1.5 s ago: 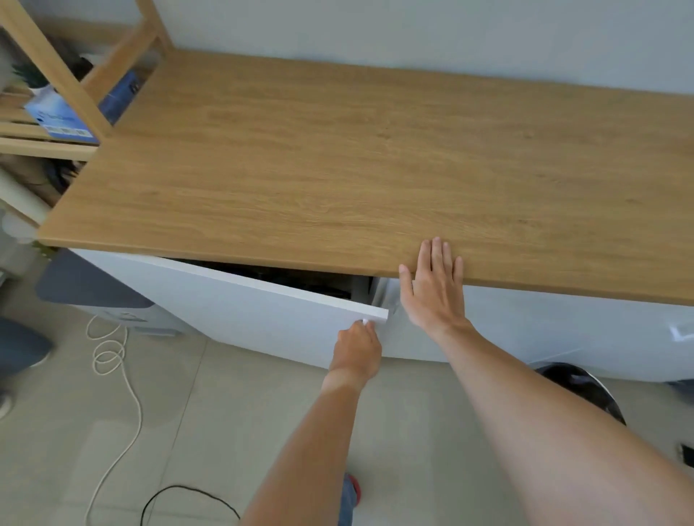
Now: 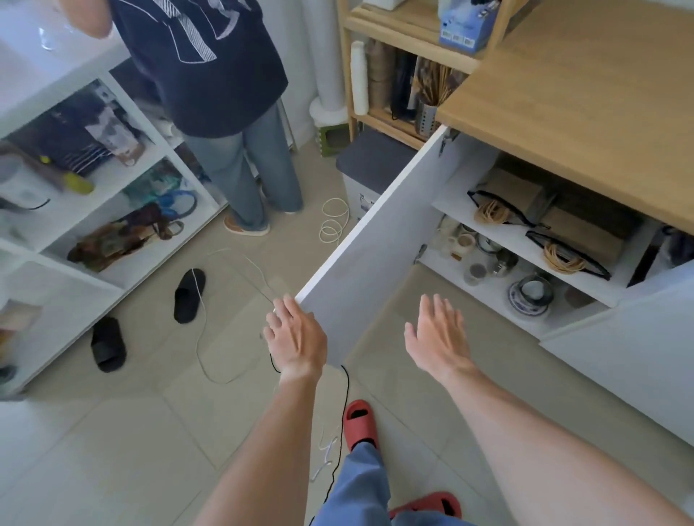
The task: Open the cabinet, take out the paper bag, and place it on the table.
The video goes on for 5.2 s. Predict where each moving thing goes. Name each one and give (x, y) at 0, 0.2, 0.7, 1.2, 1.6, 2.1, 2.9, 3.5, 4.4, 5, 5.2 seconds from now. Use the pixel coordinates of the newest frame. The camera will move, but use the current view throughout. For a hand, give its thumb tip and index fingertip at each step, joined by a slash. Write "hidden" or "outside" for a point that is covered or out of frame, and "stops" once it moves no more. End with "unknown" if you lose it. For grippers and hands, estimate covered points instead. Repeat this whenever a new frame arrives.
white cabinet door: (377, 247) (373, 247) (348, 236) stops
striped translucent zip pouch: (512, 192) (512, 192) (512, 192) (512, 192) (512, 187) (493, 201) (540, 168) (641, 73) (624, 98) stops
left hand: (307, 315)/(288, 302) (296, 293)/(260, 276) (353, 268)/(344, 232) (474, 198)/(472, 192) (486, 183)/(479, 186) (470, 197)/(462, 205) (503, 160)/(493, 166) (619, 50)/(599, 55) (593, 107)/(555, 103) (530, 231)/(507, 223) (540, 236)/(522, 230)
right hand: (410, 320)/(430, 293) (390, 296)/(412, 270) (449, 264)/(474, 249) (509, 213)/(524, 207) (515, 193)/(542, 197) (489, 202)/(519, 202) (541, 188)/(561, 180) (653, 74)/(680, 74) (651, 132)/outside (584, 268)/(609, 268) (580, 267)/(604, 267)

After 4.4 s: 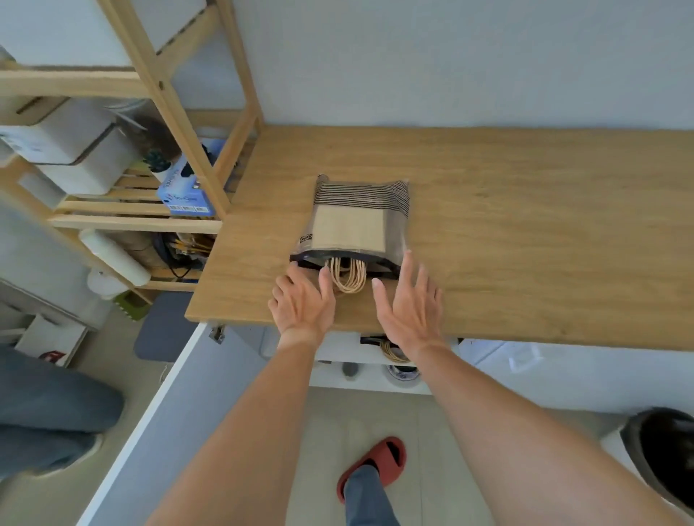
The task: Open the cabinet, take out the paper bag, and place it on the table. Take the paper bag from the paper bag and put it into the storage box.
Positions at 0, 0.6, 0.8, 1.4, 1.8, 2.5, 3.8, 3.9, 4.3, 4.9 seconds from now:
striped translucent zip pouch: (374, 342) (374, 342) (374, 342) (401, 328) (399, 377) (390, 486) (465, 230) (464, 229) (465, 227) (465, 235)
left hand: (323, 271)/(292, 269) (346, 390)/(324, 384) (364, 364)/(348, 360) (374, 329)/(366, 330) (362, 376)/(355, 376) (325, 487)/(315, 463) (428, 254)/(420, 252) (433, 243)/(416, 244) (420, 239)/(404, 245) (343, 280)/(330, 269)
right hand: (378, 280)/(411, 253) (410, 401)/(429, 383) (412, 374)/(429, 359) (407, 331)/(428, 320) (411, 384)/(432, 377) (416, 504)/(453, 468) (480, 256)/(503, 245) (479, 254)/(502, 244) (455, 253)/(476, 237) (380, 294)/(379, 258)

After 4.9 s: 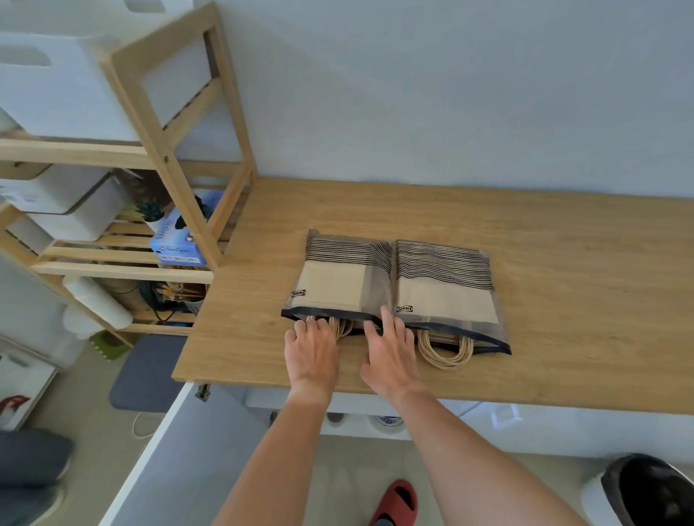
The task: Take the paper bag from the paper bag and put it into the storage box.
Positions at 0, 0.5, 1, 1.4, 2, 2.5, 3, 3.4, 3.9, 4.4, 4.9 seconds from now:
striped translucent zip pouch: (342, 280) (342, 275) (341, 275) (338, 270) (333, 253) (325, 254) stops
stack of small brown paper bags: (331, 295) (335, 296) (329, 303) (327, 296) (324, 284) (327, 325) (324, 352) (329, 355) (341, 347) (317, 328) (319, 332)
left hand: (332, 343)/(320, 332) (341, 338)/(333, 347) (340, 359)/(328, 362) (312, 358)/(312, 355) (328, 319)/(324, 330) (351, 385)/(337, 405) (342, 434)/(320, 456) (307, 397)/(315, 423) (319, 346)/(330, 350) (311, 312)/(308, 310) (319, 331)/(306, 321)
right hand: (368, 357)/(367, 321) (374, 340)/(368, 296) (355, 336)/(360, 301) (349, 316)/(359, 294) (362, 305)/(361, 281) (342, 320)/(348, 334) (318, 370)/(331, 355) (333, 372)/(336, 361) (332, 355)/(335, 353) (312, 303)/(319, 298) (311, 308)/(324, 306)

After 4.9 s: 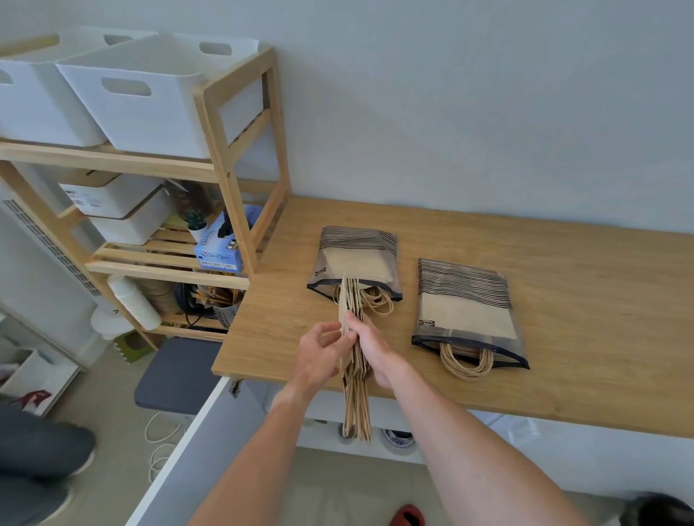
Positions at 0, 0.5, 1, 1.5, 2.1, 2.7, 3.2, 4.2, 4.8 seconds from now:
stack of small brown paper bags: (352, 334) (344, 336) (348, 335) (349, 335) (346, 333) (354, 338) (351, 332) (342, 317) (341, 305)
left hand: (356, 330)/(341, 322) (349, 328)/(337, 315) (364, 333)/(351, 320) (363, 334)/(352, 316) (363, 336)/(346, 317) (337, 339)/(351, 334) (315, 371)/(328, 339) (330, 325)/(318, 298) (320, 309)/(314, 290)
right hand: (348, 311)/(356, 311) (348, 310)/(357, 313) (352, 305)/(355, 314) (349, 305)/(348, 320) (358, 298)/(353, 313) (336, 307)/(349, 321) (365, 335)/(363, 332) (383, 273)/(377, 283) (359, 301)/(349, 283)

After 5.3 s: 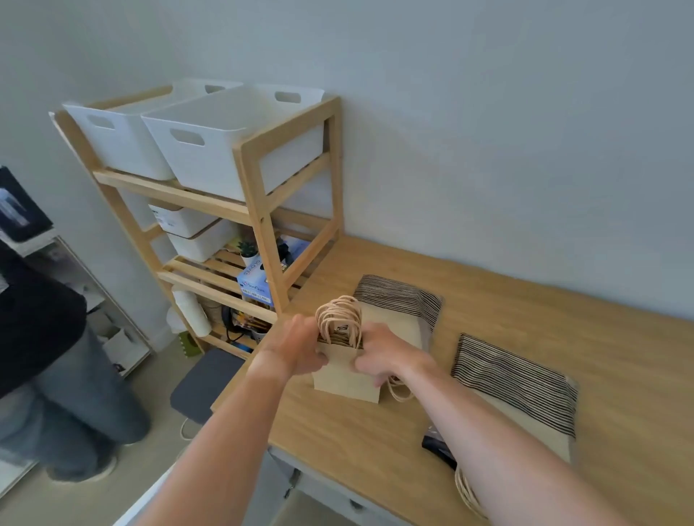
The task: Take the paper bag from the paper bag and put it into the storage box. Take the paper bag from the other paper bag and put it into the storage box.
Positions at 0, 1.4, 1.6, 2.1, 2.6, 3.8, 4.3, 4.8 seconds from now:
striped translucent zip pouch: (515, 401) (515, 401) (515, 401) (515, 401) (515, 401) (515, 401) (515, 401) (507, 418)
stack of small brown paper bags: (347, 367) (135, 72) (140, 92) (149, 109) (146, 104) (152, 88) hidden hidden
left hand: (323, 360)/(322, 342) (134, 90)/(140, 91) (141, 113)/(147, 107) (147, 98)/(146, 99) (147, 94)/(144, 98) (314, 115)/(309, 113) (454, 299)/(441, 274) (500, 497)/(490, 468)
right hand: (357, 366)/(346, 354) (163, 96)/(165, 99) (172, 125)/(179, 124) (173, 149)/(176, 115) (174, 153)/(177, 114) (339, 124)/(373, 108) (481, 310)/(515, 286) (522, 498)/(536, 500)

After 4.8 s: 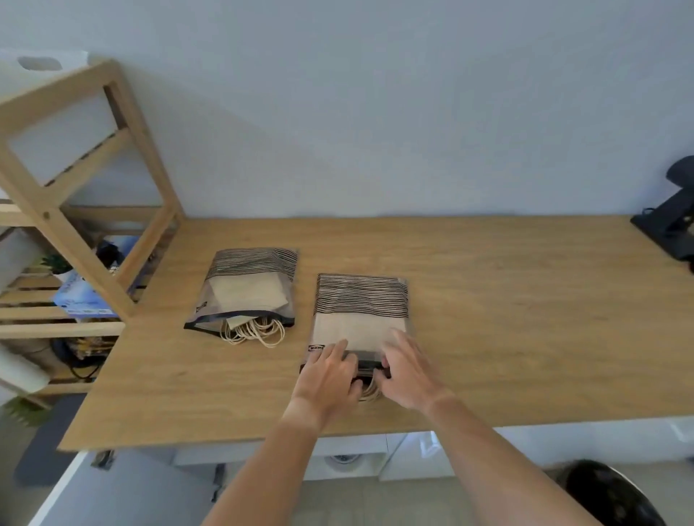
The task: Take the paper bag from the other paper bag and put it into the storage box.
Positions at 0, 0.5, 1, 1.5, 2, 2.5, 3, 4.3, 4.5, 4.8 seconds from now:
striped translucent zip pouch: (360, 322) (360, 327) (357, 334) (352, 337) (348, 332) (364, 319) (355, 304) (355, 307) (354, 311) (353, 314)
stack of wide brown paper bags: (360, 342) (360, 342) (360, 342) (355, 365) (346, 361) (360, 350) (354, 341) (358, 349) stops
left hand: (359, 377)/(351, 362) (344, 423)/(342, 418) (352, 424)/(338, 422) (360, 422)/(339, 421) (306, 392)/(302, 358) (316, 354)/(319, 335) (312, 334)/(319, 324) (340, 339)/(313, 322) (338, 355)/(338, 351) (349, 382)/(351, 352)
right hand: (375, 370)/(384, 367) (399, 388)/(394, 349) (389, 386)/(380, 359) (390, 395)/(386, 384) (395, 363)/(392, 368) (412, 353)/(411, 351) (401, 332)/(404, 331) (396, 346)/(401, 343) (394, 354)/(398, 352) (398, 355)/(392, 347)

